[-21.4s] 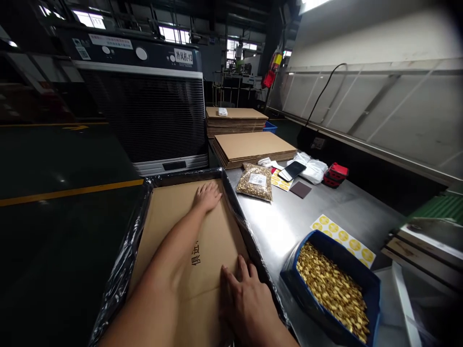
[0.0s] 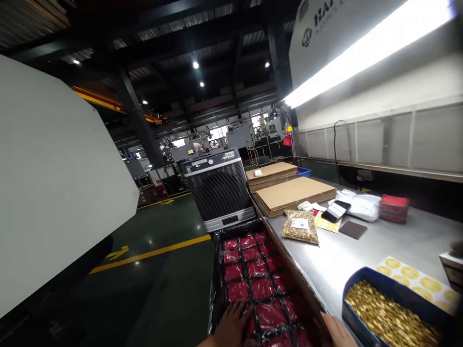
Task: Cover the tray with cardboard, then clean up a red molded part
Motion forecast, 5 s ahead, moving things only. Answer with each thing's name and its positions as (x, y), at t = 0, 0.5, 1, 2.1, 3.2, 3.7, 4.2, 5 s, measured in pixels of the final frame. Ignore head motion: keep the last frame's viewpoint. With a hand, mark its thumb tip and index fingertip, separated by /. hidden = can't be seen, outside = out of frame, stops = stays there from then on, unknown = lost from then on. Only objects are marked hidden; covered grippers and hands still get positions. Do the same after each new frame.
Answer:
printed brown cardboard sheet: (277, 258) (275, 264) (243, 291) (245, 279) (254, 281) (255, 284) (253, 289) (254, 289)
left hand: outside/(251, 307) (241, 337)/(244, 316) (230, 294)/(225, 277) (231, 273)/(219, 268) (249, 245)/(244, 240) (269, 236)/(264, 232) (237, 242)/(231, 241) (260, 240)/(253, 237)

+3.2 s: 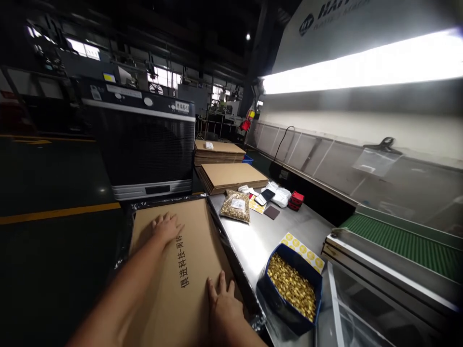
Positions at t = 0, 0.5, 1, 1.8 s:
printed brown cardboard sheet: (181, 265) (182, 268) (178, 274) (179, 274)
left hand: (184, 224)/(177, 217) (208, 215)/(203, 210) (167, 219)/(159, 217) (198, 218)/(190, 214)
right hand: (212, 323)/(208, 280) outside/(206, 279) outside/(205, 283) outside/(203, 276)

